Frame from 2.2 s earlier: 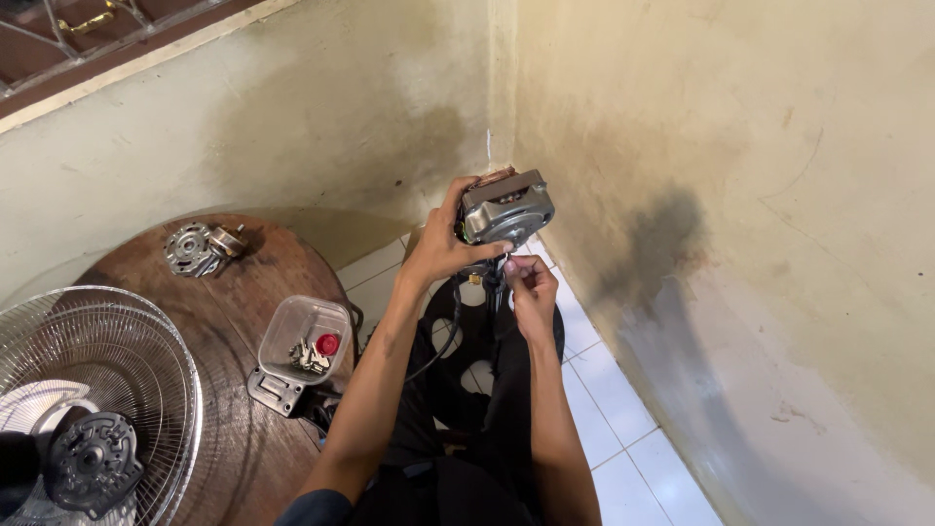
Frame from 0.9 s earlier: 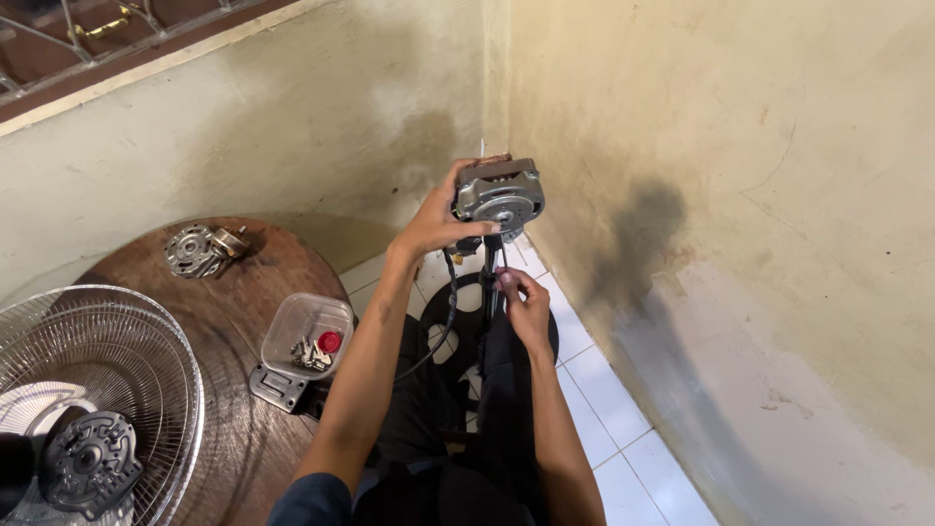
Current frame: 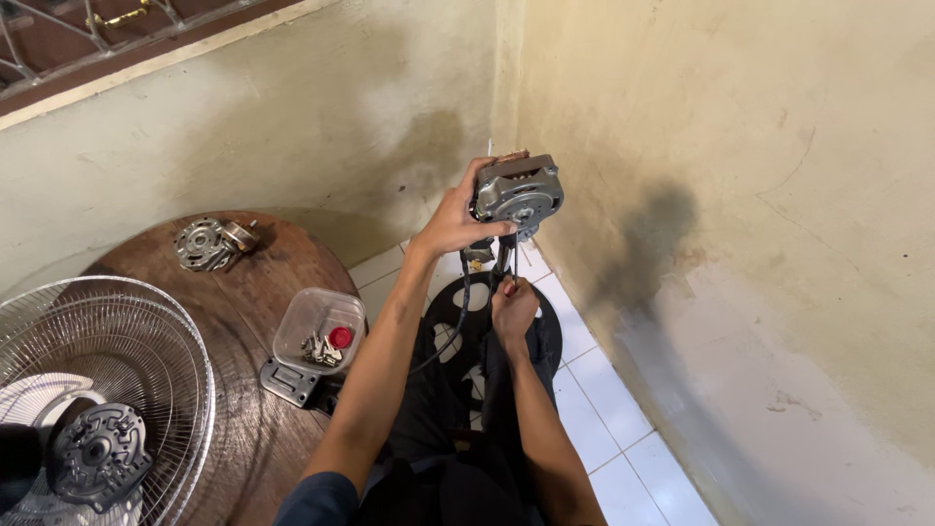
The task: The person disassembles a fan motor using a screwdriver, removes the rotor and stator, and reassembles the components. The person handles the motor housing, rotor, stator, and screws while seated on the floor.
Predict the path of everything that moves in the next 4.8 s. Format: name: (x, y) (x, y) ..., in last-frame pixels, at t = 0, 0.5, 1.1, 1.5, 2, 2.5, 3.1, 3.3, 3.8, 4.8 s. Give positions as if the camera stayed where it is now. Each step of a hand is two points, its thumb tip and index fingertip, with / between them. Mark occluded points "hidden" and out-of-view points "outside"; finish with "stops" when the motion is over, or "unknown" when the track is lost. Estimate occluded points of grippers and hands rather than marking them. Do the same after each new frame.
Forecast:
red-handled screwdriver: (514, 278) (514, 280) (511, 284) (507, 282) (509, 283) (508, 284) (509, 286) (511, 281) (573, 285) (570, 198)
left hand: (512, 229)/(502, 161) (510, 234)/(502, 164) (510, 233)/(505, 166) (512, 235)/(508, 167) (511, 236)/(509, 168) (512, 236)/(509, 170) (508, 239)/(509, 173) (509, 241)/(511, 174) (512, 239)/(499, 183) (497, 243)/(466, 181)
right hand: (505, 279)/(507, 294) (501, 286)/(506, 298) (490, 287)/(501, 299) (490, 276)/(501, 294) (486, 284)/(504, 302) (500, 284)/(503, 298) (495, 283)/(505, 293) (495, 277)/(503, 298) (531, 280)/(538, 294) (527, 231)/(541, 191)

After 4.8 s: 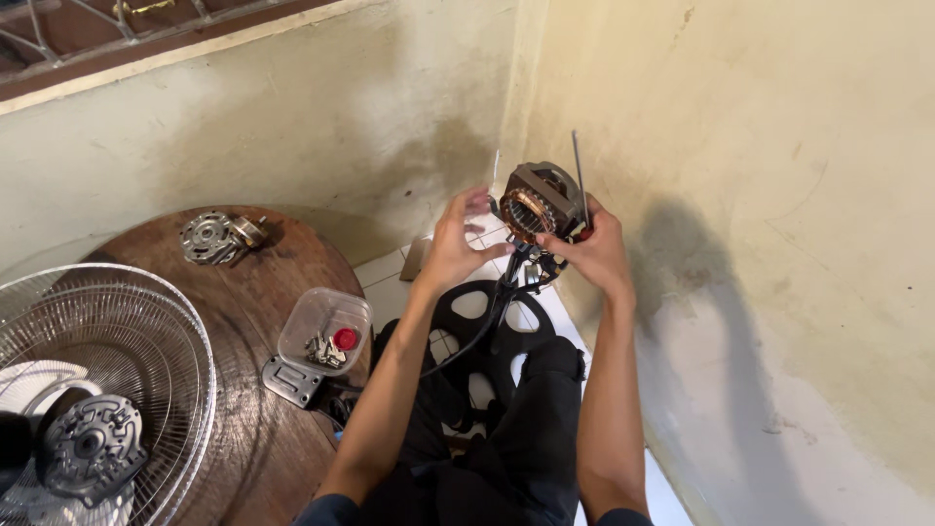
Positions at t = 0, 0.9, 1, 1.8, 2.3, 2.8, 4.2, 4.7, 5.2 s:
red-handled screwdriver: (584, 209) (574, 217) (576, 217) (576, 232) (573, 225) (574, 228) (592, 217) (593, 203) (632, 226)
left hand: (509, 250)/(482, 188) (525, 256)/(503, 192) (527, 256)/(508, 200) (521, 255)/(510, 200) (526, 262)/(517, 195) (527, 259)/(522, 207) (527, 232)/(502, 162) (523, 214)/(504, 145) (489, 201)/(495, 185)
right hand: (541, 238)/(556, 201) (550, 232)/(575, 182) (551, 231)/(574, 181) (549, 228)/(574, 189) (548, 227)/(570, 190) (548, 231)/(558, 201) (548, 229)/(580, 185) (554, 217)/(587, 176) (593, 213)/(593, 220)

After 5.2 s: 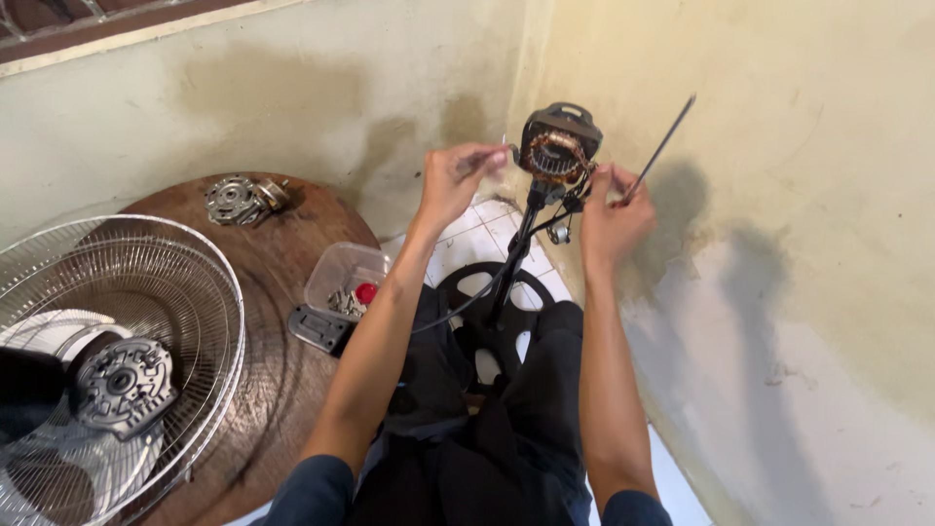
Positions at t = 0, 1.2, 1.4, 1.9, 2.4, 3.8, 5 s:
red-handled screwdriver: (640, 178) (403, 261) (405, 268) (426, 269) (425, 294) (319, 210) (348, 194)
cylindrical metal rotor with shaft: (272, 194) (272, 194) (272, 194) (272, 194) (272, 194) (272, 211) (325, 188)
left hand: (504, 154)/(509, 141) (388, 252)/(392, 242) (376, 240)/(378, 229) (422, 268)/(428, 260) (414, 292)/(415, 284) (282, 239)/(265, 221) (322, 221)/(314, 202)
right hand: (603, 166)/(602, 175) (395, 282)/(404, 284) (398, 287)/(401, 289) (418, 295)/(422, 290) (411, 317)/(418, 310) (311, 223)/(319, 219) (325, 218)/(345, 189)

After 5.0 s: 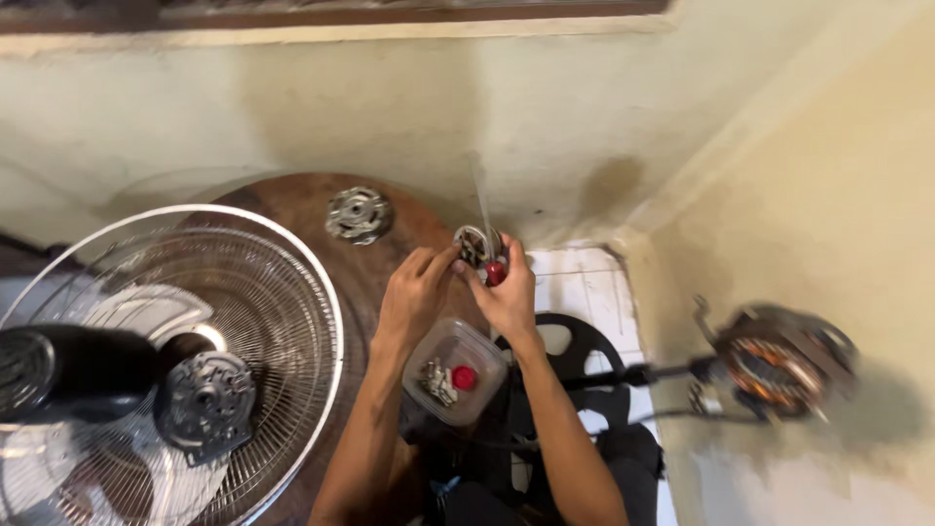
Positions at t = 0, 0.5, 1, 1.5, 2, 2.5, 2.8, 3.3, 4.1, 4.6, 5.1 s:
red-handled screwdriver: (491, 248) (746, 413) (786, 458) (825, 497) (763, 453) (757, 451) (746, 453) (755, 449) (763, 452) (731, 453) (800, 477)
cylindrical metal rotor with shaft: (475, 247) (760, 458) (831, 513) outside (786, 499) (761, 476) (758, 463) (755, 478) (767, 503) outside (805, 519)
left hand: (453, 270)/(454, 249) (664, 415)/(681, 356) (717, 457)/(741, 401) (749, 488)/(773, 435) (690, 433)/(703, 399) (684, 433)/(695, 385) (683, 415)/(688, 370) (691, 455)/(703, 398) (678, 439)/(698, 402) (726, 475)/(731, 439) (801, 469)/(801, 420)
right hand: (457, 268)/(488, 238) (696, 418)/(695, 393) (749, 464)/(765, 416) (785, 510)/(798, 449) (725, 461)/(751, 417) (709, 450)/(721, 421) (726, 455)/(697, 434) (709, 445)/(703, 436) (689, 472)/(727, 425) (698, 469)/(693, 432) (771, 479)/(757, 444)

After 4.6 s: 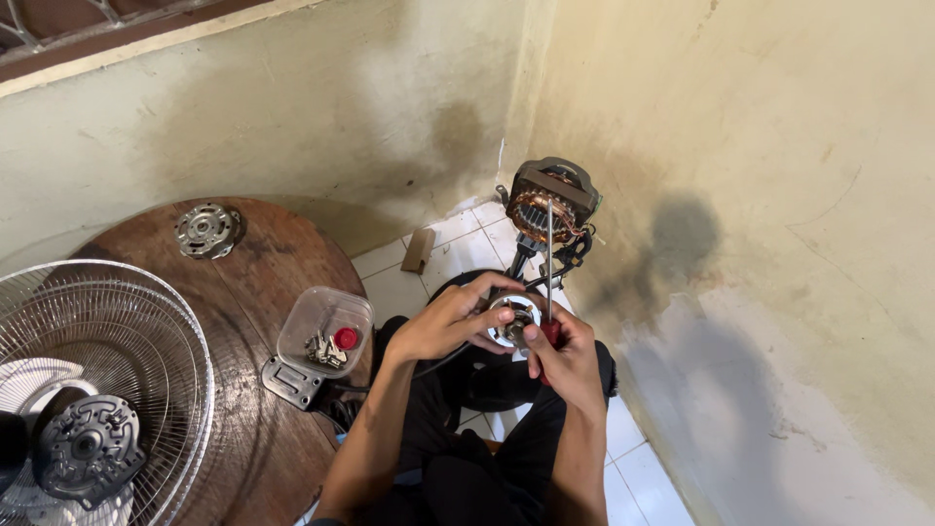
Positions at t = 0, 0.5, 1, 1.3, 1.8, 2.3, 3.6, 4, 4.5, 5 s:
red-handled screwdriver: (549, 304) (603, 299) (615, 307) (609, 307) (616, 312) (613, 315) (607, 315) (604, 312) stops
cylindrical metal rotor with shaft: (513, 319) (556, 305) (577, 298) (570, 300) (575, 300) (570, 301) (562, 302) (558, 303) stops
left hand: (512, 308)/(526, 286) (555, 276)/(552, 244) (583, 214)/(591, 174) (588, 214)/(596, 174) (580, 205)/(582, 181) (551, 192)/(564, 198) (561, 169)/(549, 146) (563, 211)/(563, 161) (545, 208)/(565, 170) (542, 210)/(565, 174)
right hand: (525, 325)/(522, 302) (579, 308)/(572, 291) (592, 307)/(594, 306) (590, 306)/(584, 305) (599, 312)/(589, 300) (589, 315)/(587, 295) (585, 310)/(576, 293) (583, 313)/(574, 294) (579, 312)/(571, 295) (575, 311)/(570, 293)

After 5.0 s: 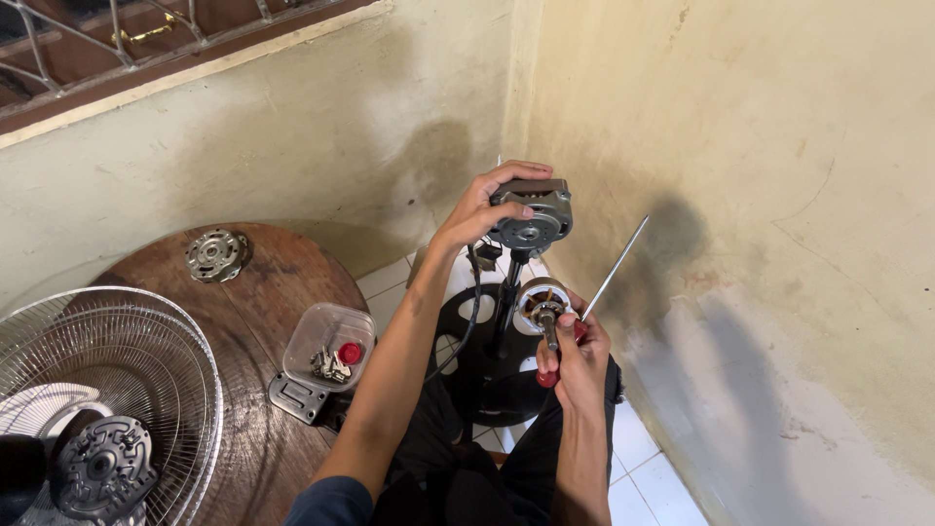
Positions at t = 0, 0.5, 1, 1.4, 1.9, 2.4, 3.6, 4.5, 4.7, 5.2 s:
red-handled screwdriver: (586, 313) (585, 314) (587, 313) (587, 311) (586, 312) (596, 310) (600, 292) (577, 286) (552, 293) (547, 284)
cylindrical metal rotor with shaft: (544, 304) (544, 304) (546, 303) (546, 302) (545, 302) (554, 298) (563, 277) (524, 257) (523, 245) (528, 240)
left hand: (525, 216)/(545, 180) (527, 215)/(544, 179) (530, 215)/(543, 179) (543, 210)/(547, 165) (575, 201)/(514, 146) (562, 178)/(563, 172) (517, 231)/(496, 201) (516, 261)/(527, 258) (515, 250)/(522, 251) (523, 246)/(521, 252)
right hand: (564, 311)/(559, 295) (566, 310)/(558, 293) (567, 308)/(557, 292) (569, 307)/(558, 291) (569, 306)/(556, 289) (576, 306)/(569, 291) (586, 290)/(578, 272) (535, 292)/(549, 273) (526, 297)/(522, 297) (516, 291)/(509, 293)

